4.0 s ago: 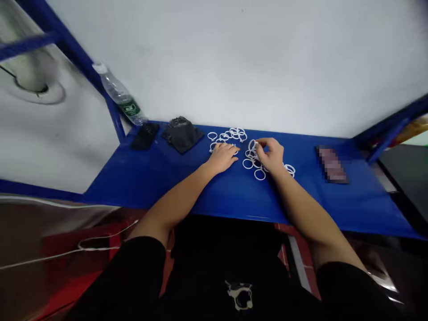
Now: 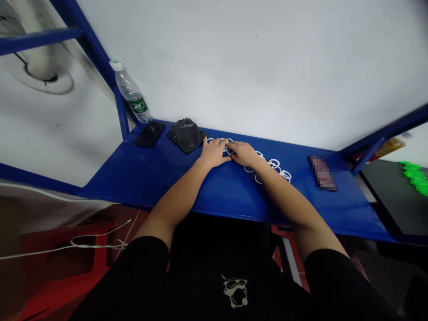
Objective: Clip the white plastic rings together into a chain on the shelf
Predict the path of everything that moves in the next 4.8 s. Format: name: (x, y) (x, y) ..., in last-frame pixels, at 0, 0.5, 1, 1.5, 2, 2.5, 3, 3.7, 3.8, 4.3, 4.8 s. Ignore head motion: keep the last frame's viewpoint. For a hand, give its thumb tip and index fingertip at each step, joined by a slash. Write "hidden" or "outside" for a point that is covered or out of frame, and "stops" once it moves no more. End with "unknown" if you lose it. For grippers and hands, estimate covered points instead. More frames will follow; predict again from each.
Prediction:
white plastic ring: (229, 148) (239, 152) (249, 154) (247, 156) (245, 156) (244, 160) (250, 152) hidden hidden hidden hidden
white plastic ring: hidden hidden hidden hidden hidden hidden hidden hidden hidden (225, 140) (240, 154)
left hand: (231, 157)/(228, 139) (231, 157)/(225, 147) (246, 158)/(246, 154) (245, 156)/(245, 154) (245, 155)/(245, 155) (245, 155)/(244, 157) (241, 153)/(244, 150) (227, 143)/(226, 146) (227, 141)/(226, 145) (223, 134)/(224, 143) (240, 148)/(240, 153)
right hand: (232, 155)/(224, 146) (240, 148)/(237, 149) (252, 150)/(251, 151) (248, 154)/(245, 155) (248, 155)/(245, 153) (246, 157)/(244, 159) (250, 154)/(246, 151) (247, 156)/(246, 157) (248, 156)/(245, 156) (243, 158)/(241, 156) (241, 161)/(242, 165)

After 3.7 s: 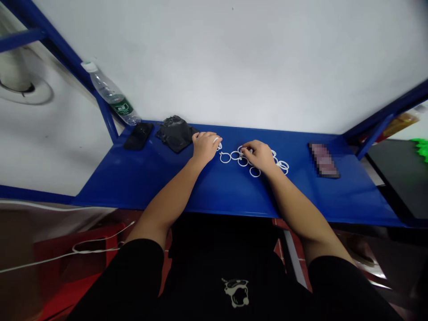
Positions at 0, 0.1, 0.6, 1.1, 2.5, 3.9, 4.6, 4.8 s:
white plastic ring: hidden hidden (218, 134) (234, 148) (238, 149) (239, 150) hidden hidden
left hand: (221, 137)/(221, 141) (220, 135)/(220, 139) (214, 129)/(217, 137) (232, 142)/(234, 146) (235, 147)/(239, 148) (238, 148)/(240, 149) (234, 158)/(231, 155) (233, 161)/(229, 154)
right hand: (243, 149)/(241, 150) (242, 149)/(241, 149) (237, 151)/(235, 149) (235, 155)/(236, 159) (236, 155)/(237, 158) (241, 150)/(241, 150) (250, 146)/(248, 147) (245, 147)/(245, 149)

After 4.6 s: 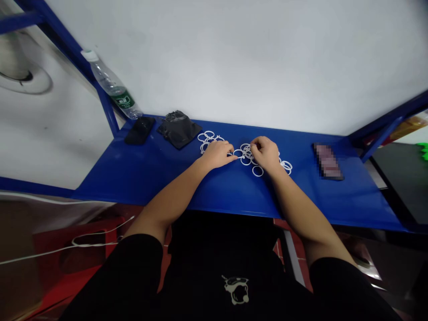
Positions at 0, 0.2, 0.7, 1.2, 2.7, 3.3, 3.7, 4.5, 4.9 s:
white plastic ring: hidden hidden (227, 157) (238, 152) (245, 145) hidden hidden hidden hidden
white plastic ring: hidden hidden hidden hidden hidden hidden (222, 137) (244, 145) (242, 148)
left hand: (236, 157)/(233, 153) (235, 159)/(231, 152) (227, 152)/(227, 152) (238, 150)/(236, 149) (241, 146)/(247, 145) (222, 143)/(222, 143) (221, 141)/(224, 142) (241, 153)/(245, 147) (241, 149)/(244, 146)
right hand: (253, 145)/(250, 146) (249, 146)/(247, 147) (244, 148)/(244, 149) (235, 156)/(236, 151) (245, 146)/(244, 142) (249, 145)/(247, 145) (245, 147)/(243, 148) (245, 146)/(243, 143) (243, 149)/(244, 150)

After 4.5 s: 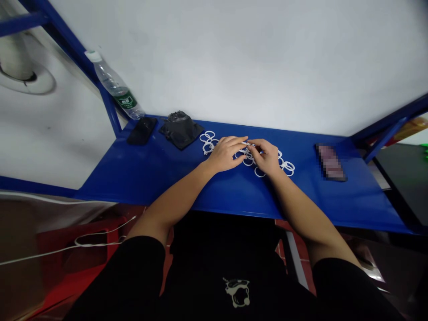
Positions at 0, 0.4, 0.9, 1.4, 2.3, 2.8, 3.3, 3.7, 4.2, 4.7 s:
white plastic ring: hidden hidden hidden hidden hidden (236, 152) (240, 144) stops
left hand: (243, 153)/(248, 147) (243, 150)/(246, 146) (242, 151)/(246, 149) (232, 145)/(231, 140) (233, 142)/(226, 144) (239, 153)/(238, 151) (239, 148)/(241, 146) (241, 148)/(243, 148) (241, 147)/(240, 145) (238, 143)/(240, 144)
right hand: (248, 146)/(245, 143) (245, 149)/(246, 150) (246, 150)/(246, 152) (260, 142)/(257, 142) (250, 145)/(249, 146) (240, 154)/(239, 152) (243, 150)/(241, 149) (244, 150)/(241, 149) (242, 151)/(240, 145) (253, 144)/(250, 146)

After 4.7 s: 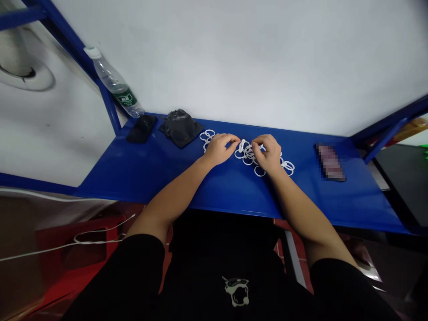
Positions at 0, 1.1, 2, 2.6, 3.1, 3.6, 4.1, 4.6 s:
left hand: (238, 142)/(240, 143) (222, 144)/(229, 142) (244, 151)/(246, 144) (242, 149)/(246, 147) (243, 146)/(244, 147) (238, 144)/(241, 141) (212, 137)/(213, 135) (217, 136)/(220, 139)
right hand: (253, 143)/(250, 145) (238, 155)/(239, 155) (246, 146)/(243, 147) (247, 145)/(244, 144) (243, 149)/(241, 144) stops

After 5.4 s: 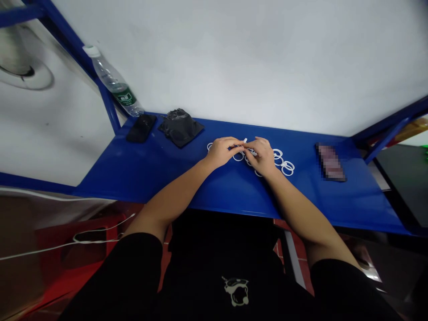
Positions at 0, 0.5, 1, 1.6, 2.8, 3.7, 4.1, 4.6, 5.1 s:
left hand: (243, 147)/(245, 144) (242, 147)/(242, 148) (230, 136)/(231, 137) (214, 145)/(219, 143) (209, 133)/(214, 125) (241, 150)/(243, 145) (240, 146)/(242, 147) (241, 146)/(243, 148) (222, 134)/(220, 132)

